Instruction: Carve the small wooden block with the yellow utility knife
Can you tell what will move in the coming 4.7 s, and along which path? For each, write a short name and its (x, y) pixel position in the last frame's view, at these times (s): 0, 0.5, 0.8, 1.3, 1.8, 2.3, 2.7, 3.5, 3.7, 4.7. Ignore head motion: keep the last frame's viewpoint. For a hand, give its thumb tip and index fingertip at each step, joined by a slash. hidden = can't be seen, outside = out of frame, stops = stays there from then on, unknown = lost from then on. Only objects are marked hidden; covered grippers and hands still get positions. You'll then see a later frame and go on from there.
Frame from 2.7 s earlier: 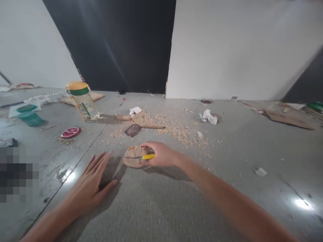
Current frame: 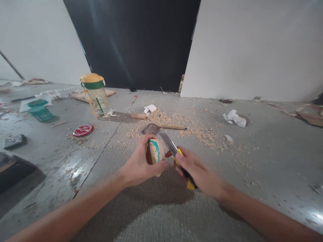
small wooden block: (156, 154) (152, 157) (153, 159) (151, 160) (152, 159) (149, 158) (152, 157) (157, 156) (164, 187) (164, 166)
yellow utility knife: (179, 159) (176, 163) (173, 166) (173, 168) (173, 164) (176, 160) (172, 164) (172, 164) (171, 166) (182, 177)
left hand: (168, 164)/(158, 142) (166, 169)/(157, 150) (168, 171)/(157, 152) (167, 173)/(158, 156) (166, 167)/(154, 157) (159, 160)/(157, 151) (166, 169)/(163, 151) (167, 164)/(167, 148) (169, 168)/(168, 153) (161, 170)/(170, 143)
right hand: (174, 155)/(173, 166) (171, 169)/(168, 162) (171, 174)/(167, 167) (172, 174)/(165, 163) (171, 171)/(167, 160) (175, 166)/(169, 155) (173, 170)/(165, 161) (173, 169)/(163, 155) (171, 172)/(161, 159) (167, 186)/(174, 174)

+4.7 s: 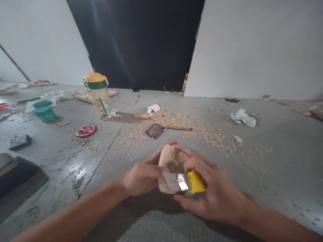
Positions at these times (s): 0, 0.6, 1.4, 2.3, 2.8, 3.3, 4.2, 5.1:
small wooden block: (172, 169) (162, 160) (159, 164) (161, 162) (158, 165) (163, 167) (162, 166) (166, 168)
yellow utility knife: (192, 182) (181, 170) (198, 147) (182, 177) (206, 146) (188, 179) (190, 171) (193, 180)
left hand: (170, 173)/(177, 144) (179, 185)/(173, 149) (169, 191)/(170, 152) (169, 185)/(170, 153) (169, 186)/(168, 152) (181, 197)/(172, 152) (179, 190)/(172, 151) (174, 188)/(173, 154)
right hand: (176, 191)/(184, 178) (177, 177)/(180, 176) (191, 155)/(198, 159) (182, 183)/(191, 183) (199, 151)/(208, 156) (187, 186)/(196, 188) (194, 177)/(185, 166) (199, 182)/(189, 167)

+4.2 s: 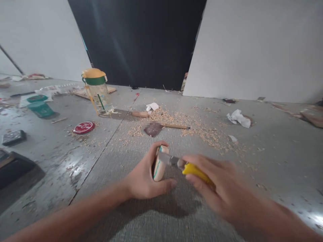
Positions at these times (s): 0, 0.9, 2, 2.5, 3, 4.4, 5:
yellow utility knife: (187, 168) (190, 176) (192, 176) (194, 179) (191, 181) (191, 180) (198, 169)
right hand: (191, 174)/(183, 163) (195, 178)/(186, 164) (195, 182)/(186, 166) (198, 185)/(186, 169) (195, 187)/(183, 171) (194, 186)/(184, 171) (203, 174)/(193, 159)

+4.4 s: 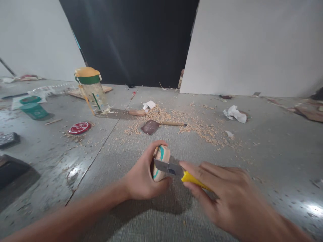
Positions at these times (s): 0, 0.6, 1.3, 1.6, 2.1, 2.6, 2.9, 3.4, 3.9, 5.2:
yellow utility knife: (186, 176) (193, 165) (178, 173) (174, 178) (192, 154) (173, 171) (187, 151) (173, 176) (174, 170) (177, 167)
left hand: (170, 181)/(169, 148) (167, 181)/(165, 147) (172, 193)/(177, 151) (171, 192)/(181, 155) (169, 186)/(174, 155) (169, 183)/(173, 172) (170, 185)/(176, 156) (170, 184)/(174, 182) (171, 183)/(173, 180) (168, 171)/(176, 157)
right hand: (189, 182)/(179, 167) (198, 169)/(188, 155) (181, 180)/(168, 164) (176, 185)/(166, 171) (192, 157)/(186, 147) (177, 181)/(163, 168) (189, 160)/(178, 147) (175, 185)/(161, 170) (179, 180)/(164, 167) (180, 173)/(169, 161)

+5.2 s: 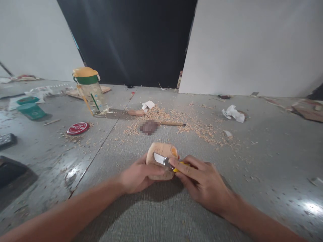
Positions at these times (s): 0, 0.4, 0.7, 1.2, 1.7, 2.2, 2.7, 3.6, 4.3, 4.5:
yellow utility knife: (176, 167) (176, 167) (176, 167) (175, 165) (178, 154) (175, 161) (173, 164) (176, 166) stops
left hand: (167, 171)/(175, 157) (168, 166)/(173, 150) (173, 170)/(175, 163) (174, 169)/(176, 164) (171, 167)/(175, 158) (172, 169)/(177, 159) (176, 172)/(182, 161) (171, 172)/(171, 146) (170, 169)/(172, 147) (171, 166)/(172, 146)
right hand: (179, 173)/(168, 161) (179, 173)/(169, 162) (179, 175)/(168, 162) (178, 172)/(167, 160) (184, 157)/(175, 146) (179, 168)/(166, 153) (176, 172)/(164, 159) (179, 172)/(167, 159) (178, 175)/(164, 161) (181, 174)/(166, 160)

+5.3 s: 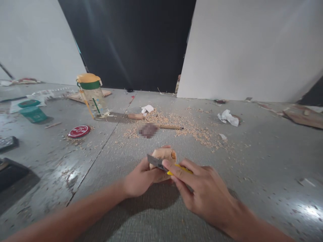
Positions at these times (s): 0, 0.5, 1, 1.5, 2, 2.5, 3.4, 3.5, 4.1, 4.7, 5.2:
small wooden block: (163, 162) (163, 164) (162, 161) (162, 160) (162, 165) (158, 162) (162, 168) (161, 168) (161, 174) stops
yellow utility knife: (171, 169) (174, 162) (175, 163) (172, 168) (192, 146) (186, 158) (190, 170) (190, 171) (201, 152) (193, 173) (194, 168)
left hand: (170, 169)/(172, 148) (167, 166)/(170, 147) (169, 172)/(171, 149) (173, 170)/(174, 149) (168, 175)/(170, 148) (163, 161)/(170, 159) (171, 173)/(174, 169) (171, 174)/(175, 171) (167, 181)/(175, 173) (168, 179)/(172, 169) (166, 183)/(173, 174)
right hand: (177, 176)/(162, 162) (181, 168)/(168, 154) (178, 169)/(167, 154) (178, 176)/(164, 161) (191, 154)/(182, 141) (188, 164)/(177, 151) (195, 179)/(180, 165) (195, 179)/(180, 166) (207, 162)/(194, 149) (199, 181)/(183, 168) (204, 171)/(189, 160)

